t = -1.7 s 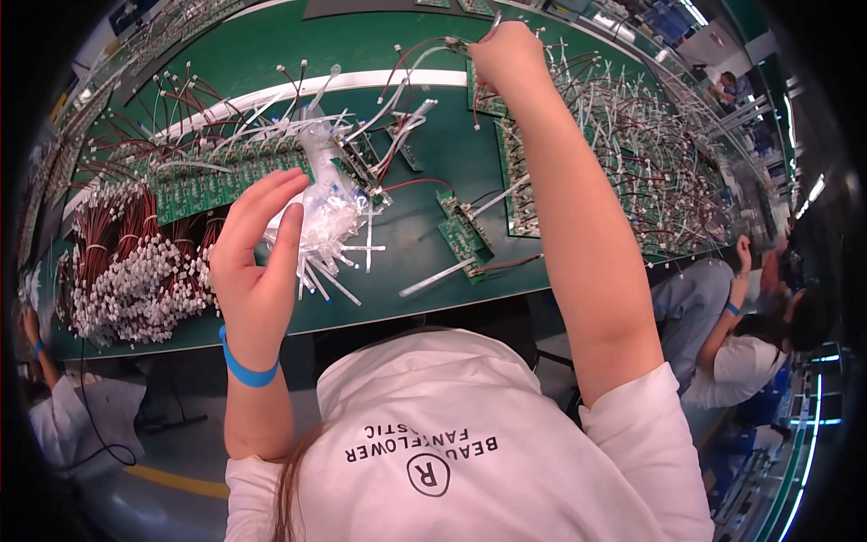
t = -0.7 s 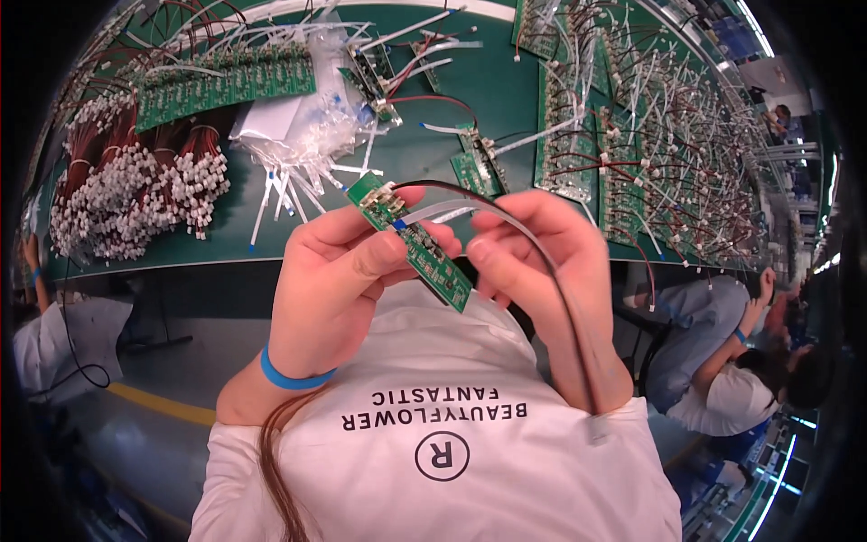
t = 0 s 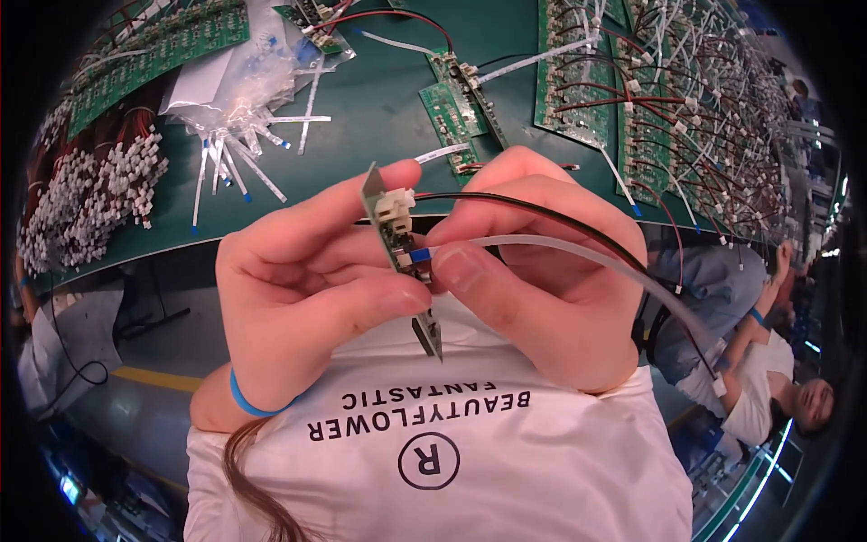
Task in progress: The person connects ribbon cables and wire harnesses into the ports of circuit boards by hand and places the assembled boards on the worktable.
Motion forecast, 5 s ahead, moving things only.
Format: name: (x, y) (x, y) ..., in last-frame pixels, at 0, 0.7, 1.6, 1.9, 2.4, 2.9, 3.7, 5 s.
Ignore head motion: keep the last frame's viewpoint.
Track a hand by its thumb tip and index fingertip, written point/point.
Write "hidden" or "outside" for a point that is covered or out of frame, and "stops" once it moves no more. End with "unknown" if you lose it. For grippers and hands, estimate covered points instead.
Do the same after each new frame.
green circuit board with red-black wire: (404, 260) (417, 247) (400, 244) (400, 244) (268, 193) (331, 208) (326, 230) (364, 266)
white ribbon cable with blue tips: (589, 255) (582, 256) (582, 233) (586, 230) (650, 237) (559, 223) (603, 235) (567, 240)
left hand: (410, 299)/(401, 183) (422, 307)/(410, 183) (405, 295)/(399, 186) (402, 296)/(396, 181) (218, 188)/(250, 109) (296, 160)/(338, 121) (319, 242)/(359, 144) (366, 300)/(374, 184)
right hand: (449, 274)/(438, 232) (453, 256)/(462, 225) (443, 256)/(454, 225) (436, 249)/(446, 219) (527, 201)/(537, 162) (475, 261)/(464, 220) (469, 242)/(476, 194) (465, 269)/(469, 206)

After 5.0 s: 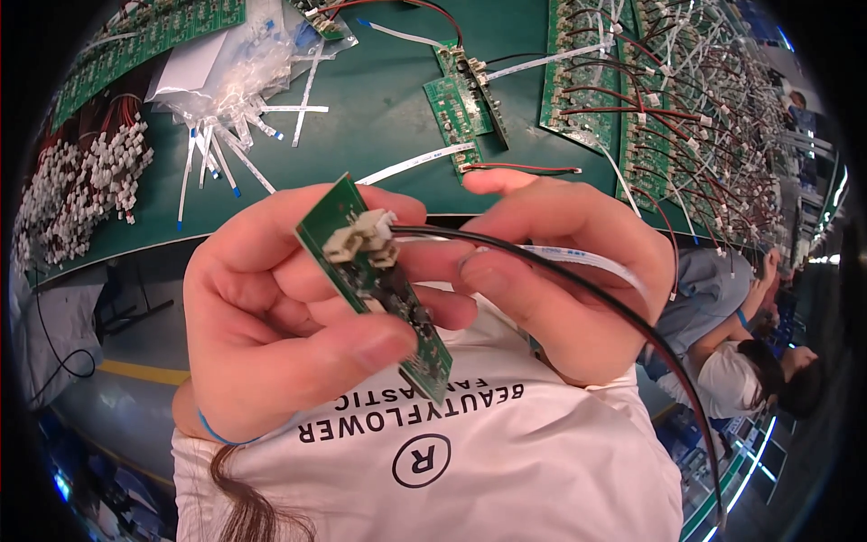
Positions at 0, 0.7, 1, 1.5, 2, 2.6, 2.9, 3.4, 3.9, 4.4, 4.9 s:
green circuit board with red-black wire: (377, 285) (364, 275) (348, 270) (348, 276) (353, 270) (351, 262) (356, 257) (357, 246) (348, 235) (350, 232) (320, 226)
white ribbon cable with blue tips: (583, 257) (569, 359) (598, 348) (575, 385) (560, 377) (545, 335) (543, 326) (528, 325) (511, 282) (564, 268) (536, 286)
left hand: (389, 331)/(382, 188) (391, 341)/(345, 179) (362, 325)/(332, 175) (356, 337)/(328, 196) (352, 324)/(348, 183) (387, 311)/(349, 165) (384, 327)/(353, 174) (371, 343)/(363, 192) (366, 292)/(358, 180) (360, 275)/(349, 173) (356, 274)/(345, 160)
right hand: (474, 280)/(485, 217) (431, 304)/(425, 259) (482, 339)/(488, 292) (447, 362)/(453, 341) (430, 349)/(443, 327) (430, 284)/(414, 255) (426, 270)/(416, 249) (429, 269)/(419, 259) (378, 269)/(403, 249) (400, 246)/(402, 233) (382, 253)/(374, 215)

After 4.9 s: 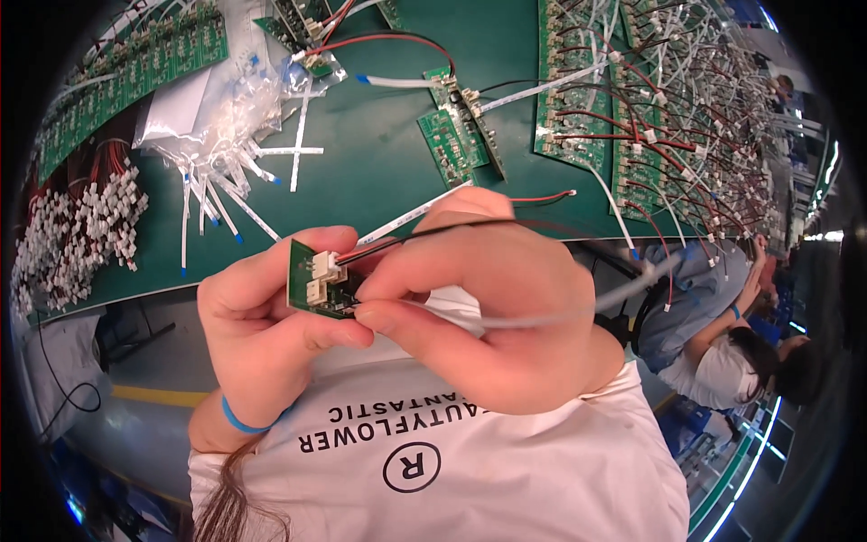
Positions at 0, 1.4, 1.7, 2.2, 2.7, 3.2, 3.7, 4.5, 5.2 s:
green circuit board with red-black wire: (328, 283) (392, 182) stops
green circuit board with red-black wire: (389, 14) (389, 14) outside hidden (349, 358) (371, 348) (397, 322) (398, 306) (389, 301)
green circuit board with red-black wire: (298, 34) outside outside outside outside hidden hidden hidden hidden
white ribbon cable with blue tips: (535, 320) (305, 204) stops
white ribbon cable with blue tips: hidden hidden hidden hidden (416, 309) (511, 350) (571, 387) (558, 341) (574, 346)
left hand: (369, 333)/(347, 224) (329, 8)/outside outside unknown
right hand: (392, 313)/(384, 287) outside outside unknown

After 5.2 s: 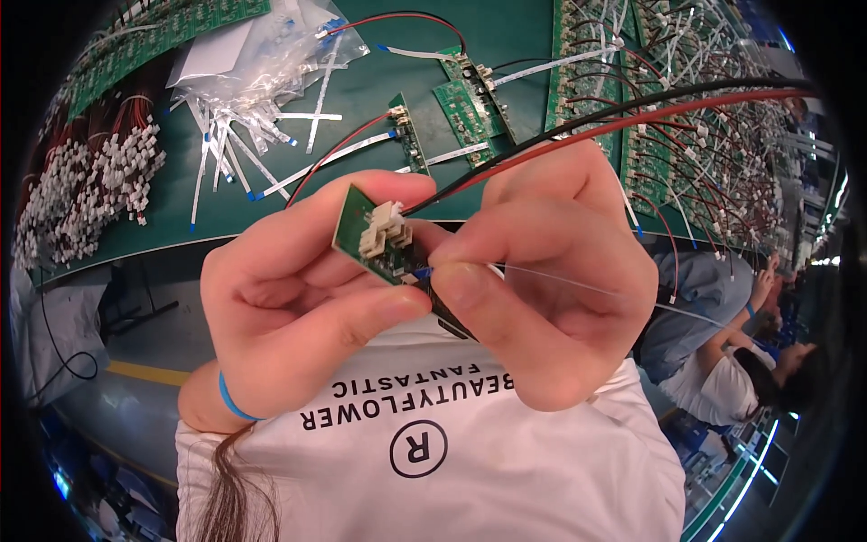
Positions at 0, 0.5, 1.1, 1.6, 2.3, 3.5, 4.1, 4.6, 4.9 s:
green circuit board with red-black wire: (396, 255) (358, 259) (344, 263) (359, 275) (352, 276) (354, 274) (349, 274) stops
white ribbon cable with blue tips: (583, 285) (645, 271) (584, 274) (591, 255) (571, 318) (540, 291) (538, 297) (519, 302) (502, 300)
left hand: (424, 317)/(402, 169) (339, 275)/(347, 141) (329, 285)/(343, 145) (349, 312)/(378, 162) (340, 319)/(351, 157) (367, 325)/(342, 164) (366, 397)/(345, 172) (362, 375)/(342, 175) (364, 369)/(340, 185)
right hand: (448, 285)/(456, 257) (515, 264)/(521, 225) (488, 293)/(499, 254) (507, 293)/(451, 285) (474, 276)/(427, 264) (454, 269)/(405, 223) (450, 291)/(401, 256) (421, 282)/(396, 246) (394, 292)/(399, 266)

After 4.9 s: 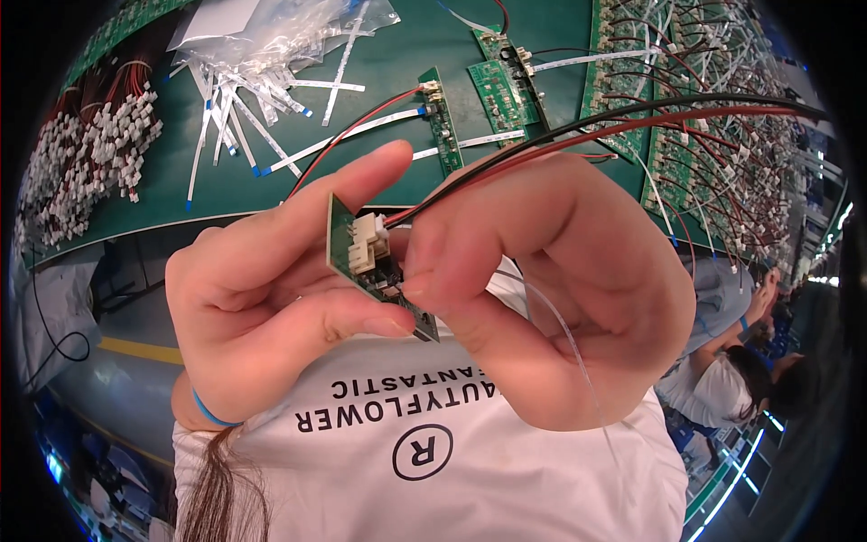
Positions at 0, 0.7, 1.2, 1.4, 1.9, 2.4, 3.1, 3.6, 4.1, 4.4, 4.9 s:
green circuit board with red-black wire: (379, 268) (370, 252) (364, 262) (361, 266) (354, 280) (586, 139) (487, 101) stops
green circuit board with red-black wire: hidden hidden outside outside outside outside outside outside hidden hidden (331, 515)
white ribbon cable with blue tips: (555, 314) hidden hidden hidden (640, 272) (723, 225) (369, 89) stops
left hand: (401, 389)/(372, 167) (372, 305)/(355, 167) (336, 232)/(346, 140) (328, 242)/(346, 150) (360, 313)/(358, 172) (370, 240)/(382, 185) (422, 218)/(426, 144) (340, 233)/(338, 197) (282, 166)/(287, 129) (249, 199)/(258, 99) (287, 186)/(498, 303)
right hand: (434, 298)/(456, 276) (432, 302)/(461, 281) (383, 259)/(403, 235) (343, 258)/(355, 245) (393, 334)/(377, 274) (547, 189)/(606, 134) (568, 94)/(613, 54) outside unknown

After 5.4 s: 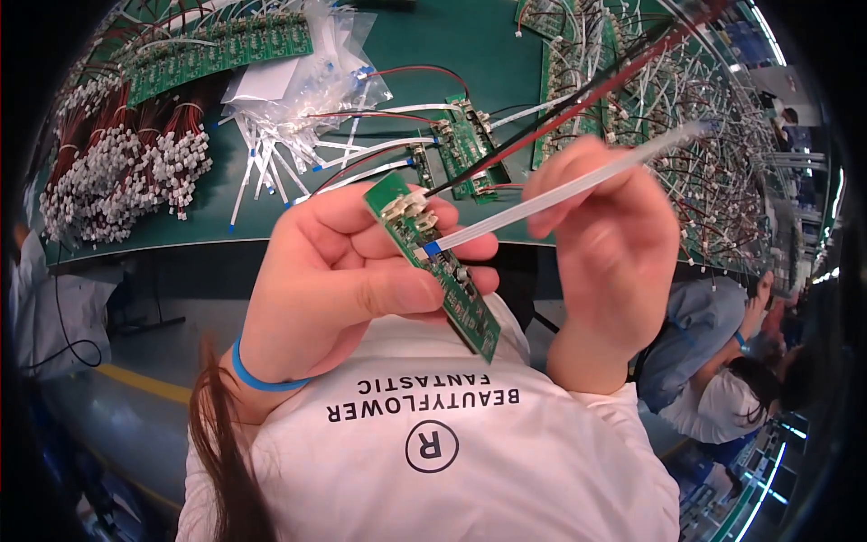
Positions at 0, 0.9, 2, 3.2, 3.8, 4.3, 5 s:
green circuit board with red-black wire: (433, 267) (426, 267) (425, 270) (402, 260) (402, 278) (405, 276) (412, 271)
white ribbon cable with blue tips: (569, 187) (548, 234) (485, 271) (538, 248) hidden hidden (529, 260)
left hand: (435, 282)/(441, 195) (444, 312)/(437, 208) (427, 302)/(432, 231) (392, 244)/(412, 195) (408, 265)/(428, 212) (401, 272)/(418, 198) (408, 282)/(401, 187)
right hand: (600, 243)/(555, 173) (463, 285)/(465, 259) (446, 292)/(457, 257) (477, 296)/(474, 259) (458, 293)/(475, 266) (470, 294)/(459, 274) (472, 271)/(485, 202)

